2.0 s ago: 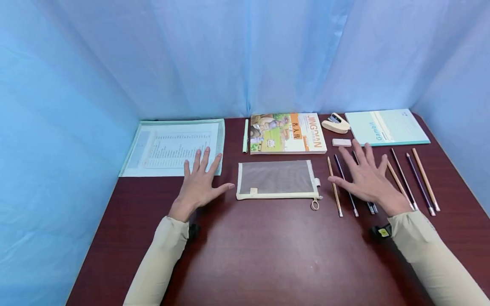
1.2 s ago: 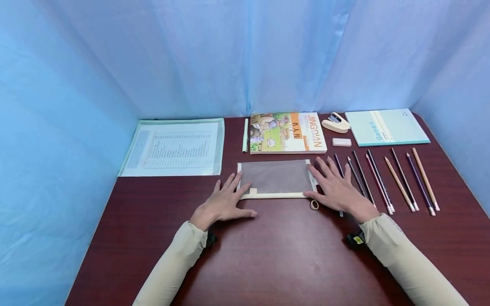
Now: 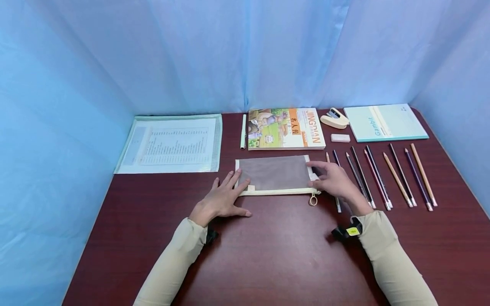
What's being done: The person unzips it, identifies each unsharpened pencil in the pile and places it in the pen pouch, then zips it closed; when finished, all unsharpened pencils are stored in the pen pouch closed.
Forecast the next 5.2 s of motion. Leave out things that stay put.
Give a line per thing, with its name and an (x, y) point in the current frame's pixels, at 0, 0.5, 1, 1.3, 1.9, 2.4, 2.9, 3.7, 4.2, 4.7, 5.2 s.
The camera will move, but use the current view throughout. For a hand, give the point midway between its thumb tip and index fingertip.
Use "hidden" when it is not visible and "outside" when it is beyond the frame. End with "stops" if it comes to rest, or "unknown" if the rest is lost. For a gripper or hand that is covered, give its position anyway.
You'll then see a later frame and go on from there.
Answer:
mesh zipper pen pouch: (275, 176) (274, 176) (275, 176) (274, 177) (274, 176) (274, 175) (274, 176) (275, 176) (270, 177) (262, 187) (262, 190)
left hand: (255, 194) (307, 207) (311, 201) (306, 200) (278, 198) (236, 196) (227, 196) (259, 188) (257, 192) (264, 198) (272, 198)
right hand: (310, 173) (311, 174) (311, 174) (311, 174) (310, 175) (311, 174) (310, 175) (310, 175) (319, 168) (348, 171) (349, 177)

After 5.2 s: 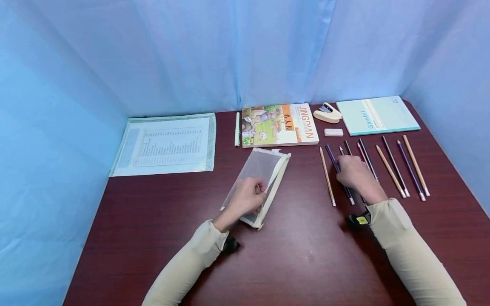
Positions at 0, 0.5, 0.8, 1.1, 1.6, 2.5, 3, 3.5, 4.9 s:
dark striped unsharpened pencil: (340, 174) (329, 172) (297, 184) (279, 184) (270, 189) hidden hidden hidden hidden
dark striped unsharpened pencil: (357, 171) (357, 171) (357, 171) (357, 171) (357, 171) (357, 171) (357, 170) (362, 167) (270, 186)
right hand: (343, 171) (328, 165) (298, 175) (280, 177) (273, 176) (340, 158) (361, 165) (362, 163) (272, 174)

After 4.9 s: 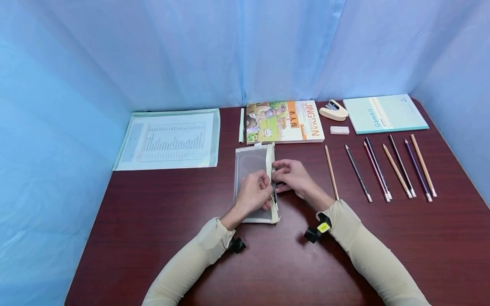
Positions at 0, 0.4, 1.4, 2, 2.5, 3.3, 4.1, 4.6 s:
dark striped unsharpened pencil: (378, 168) (378, 168) (378, 168) (384, 170) (346, 176) (286, 186) hidden hidden
right hand: (277, 172) (278, 172) (382, 156) (386, 160) unknown

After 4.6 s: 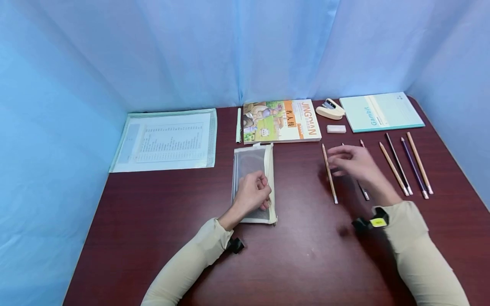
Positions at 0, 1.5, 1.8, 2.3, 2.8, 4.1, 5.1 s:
dark striped unsharpened pencil: (399, 163) (401, 165) (402, 161) (356, 163) (308, 177) hidden hidden
right hand: (330, 156) (403, 158) (399, 151) (359, 155) (306, 168) (290, 164) (427, 151)

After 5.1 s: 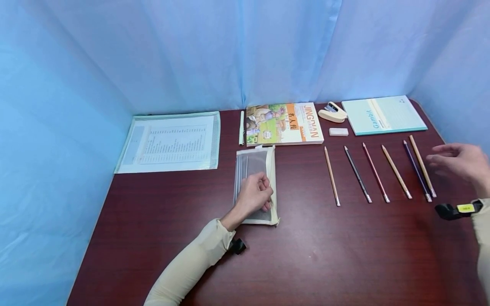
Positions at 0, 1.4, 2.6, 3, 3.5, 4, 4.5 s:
natural wood unsharpened pencil: (423, 166) hidden (307, 176) (282, 183) (272, 187) (260, 187) (247, 187)

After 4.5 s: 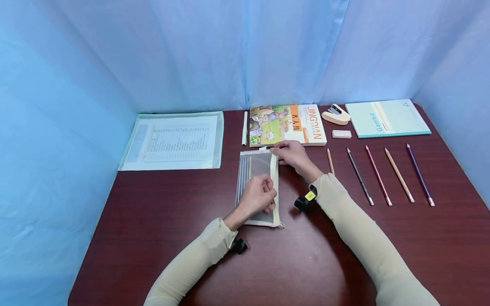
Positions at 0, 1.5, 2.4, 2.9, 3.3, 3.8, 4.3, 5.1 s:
mesh zipper pen pouch: (259, 187) (260, 181) (266, 167) stops
natural wood unsharpened pencil: (250, 187) (256, 174) (265, 159) stops
left hand: (276, 191) (238, 198) (240, 174) stops
right hand: (276, 148) (302, 170) (307, 172) (242, 200) (231, 201) (232, 199) (243, 189) (273, 186)

